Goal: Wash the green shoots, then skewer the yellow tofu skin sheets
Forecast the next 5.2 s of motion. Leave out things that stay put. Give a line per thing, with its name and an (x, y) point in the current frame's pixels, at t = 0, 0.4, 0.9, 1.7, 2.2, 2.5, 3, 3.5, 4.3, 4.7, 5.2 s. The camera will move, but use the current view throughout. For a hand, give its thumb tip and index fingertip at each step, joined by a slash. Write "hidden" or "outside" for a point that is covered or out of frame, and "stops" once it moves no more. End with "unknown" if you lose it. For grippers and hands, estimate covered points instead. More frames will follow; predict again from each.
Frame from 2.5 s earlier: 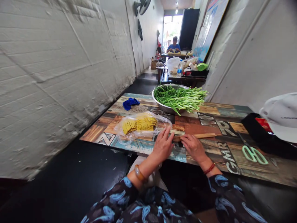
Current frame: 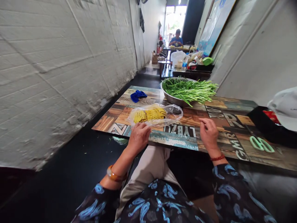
yellow scored tofu skin sheet: hidden hidden (157, 110) (159, 109) (159, 101) (163, 104) (167, 107) (166, 107) (161, 103) stops
long bamboo skewer: (203, 122) (175, 123) (168, 106) (165, 107) (173, 103) (171, 107) (172, 109) (173, 106) (171, 106) stops
left hand: (151, 129)/(150, 133) (156, 120)/(157, 120) (153, 105)/(155, 101) (159, 109)/(163, 109) (158, 93)/(156, 96) (166, 98)/(166, 98) (165, 110)/(167, 109) (156, 98)/(162, 102) (161, 101)/(163, 101) stops
right hand: (200, 123)/(196, 119) (174, 125)/(169, 124) (171, 108)/(168, 107) (165, 110)/(162, 110) (169, 103)/(166, 105) (168, 99)/(166, 107) (167, 103)/(165, 105) (168, 103)/(166, 104) (168, 101)/(165, 102) (165, 104)/(164, 104) (166, 104)/(166, 105)

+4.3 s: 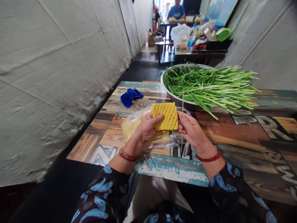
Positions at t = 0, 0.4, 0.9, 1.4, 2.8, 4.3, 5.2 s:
left hand: (165, 116)/(167, 112) (163, 118)/(166, 113) (164, 120)/(167, 116) (164, 122)/(167, 117) unknown
right hand: (178, 115)/(171, 114) (172, 120)/(170, 117) (174, 119)/(173, 118) (174, 118)/(173, 120) (178, 115)/(172, 116) (176, 116)/(170, 116) (174, 118)/(175, 117)

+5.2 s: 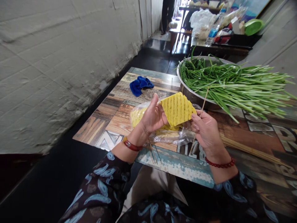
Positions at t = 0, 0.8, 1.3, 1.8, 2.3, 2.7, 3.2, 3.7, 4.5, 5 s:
yellow scored tofu skin sheet: (178, 110) (191, 127) (188, 125) (188, 123) (189, 125) (190, 124) (190, 124) (187, 124) (192, 124) (191, 121)
long bamboo skewer: (200, 119) (201, 115) (202, 112) (205, 122) (206, 121) (207, 121) (207, 121) (204, 121) (209, 120) (206, 122)
small bunch of thin bamboo sticks: (153, 151) (153, 151) (153, 151) (153, 151) (151, 155) (143, 155) (133, 148) (139, 151) (140, 151) (151, 156)
left hand: (158, 92)/(179, 99) (193, 129)/(202, 123) (186, 121)/(194, 111) (142, 128)/(144, 127) (155, 143)/(150, 148) (143, 137)/(138, 141) (141, 132)/(137, 138) (147, 135)/(141, 141) (143, 136)/(139, 143) (157, 131)/(156, 129)

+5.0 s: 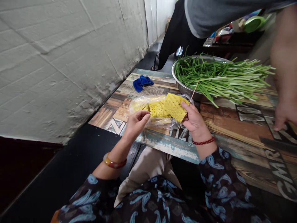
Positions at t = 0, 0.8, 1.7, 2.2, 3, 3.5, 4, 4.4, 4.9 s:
yellow scored tofu skin sheet: (176, 107) (169, 114) (145, 92) (143, 88) (150, 89) (163, 99) (166, 102) (162, 106) (156, 92)
long bamboo skewer: (188, 107) (185, 106) (179, 109) (172, 117) (174, 119) (177, 110) (182, 108) stops
left hand: (150, 115)/(150, 114) (165, 107)/(171, 110) (132, 83)/(145, 83) (126, 77)/(144, 79) (132, 79)/(149, 80) (153, 97)/(163, 91) (150, 102)/(161, 98) (159, 103)/(164, 100) (146, 84)/(155, 82)
right hand: (180, 102)/(178, 101) (174, 106)/(173, 105) (176, 103)/(170, 101) (165, 112)/(163, 106) (167, 109)/(164, 106) (169, 106)/(172, 109) (173, 103)/(174, 103) (171, 104)/(171, 102) (180, 101)/(178, 98)

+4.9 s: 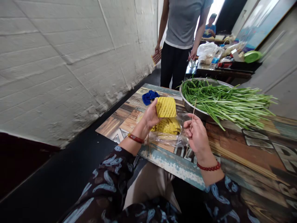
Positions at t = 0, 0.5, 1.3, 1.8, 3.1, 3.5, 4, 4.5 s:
long bamboo skewer: (191, 127) (182, 129) (178, 131) (177, 132) (177, 136) (177, 135) stops
left hand: (157, 99)/(166, 98) (162, 100)/(170, 99) (159, 100)/(168, 97) (156, 98)/(166, 97) (167, 107)/(167, 102) (167, 107)/(167, 102) (169, 109)/(169, 103) (169, 109)/(169, 104)
right hand: (190, 119)/(187, 116) (181, 125)/(179, 126) (175, 129)/(172, 127) (175, 130)/(172, 128) (173, 131)/(169, 128) (174, 132)/(170, 126) stops

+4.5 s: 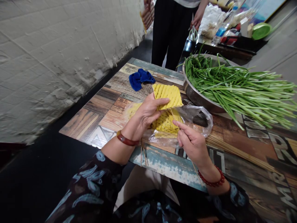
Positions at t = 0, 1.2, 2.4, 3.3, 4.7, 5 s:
yellow scored tofu skin sheet: (168, 97) (168, 96) (171, 95) (172, 95) (175, 98) (175, 99)
long bamboo skewer: (182, 135) (181, 133) (181, 132) (181, 131) (180, 128) (180, 128)
left hand: (172, 101)/(170, 92) (173, 101)/(172, 90) (178, 105)/(175, 87) (181, 107)/(178, 93) (183, 105)/(180, 96) (183, 106)/(180, 97)

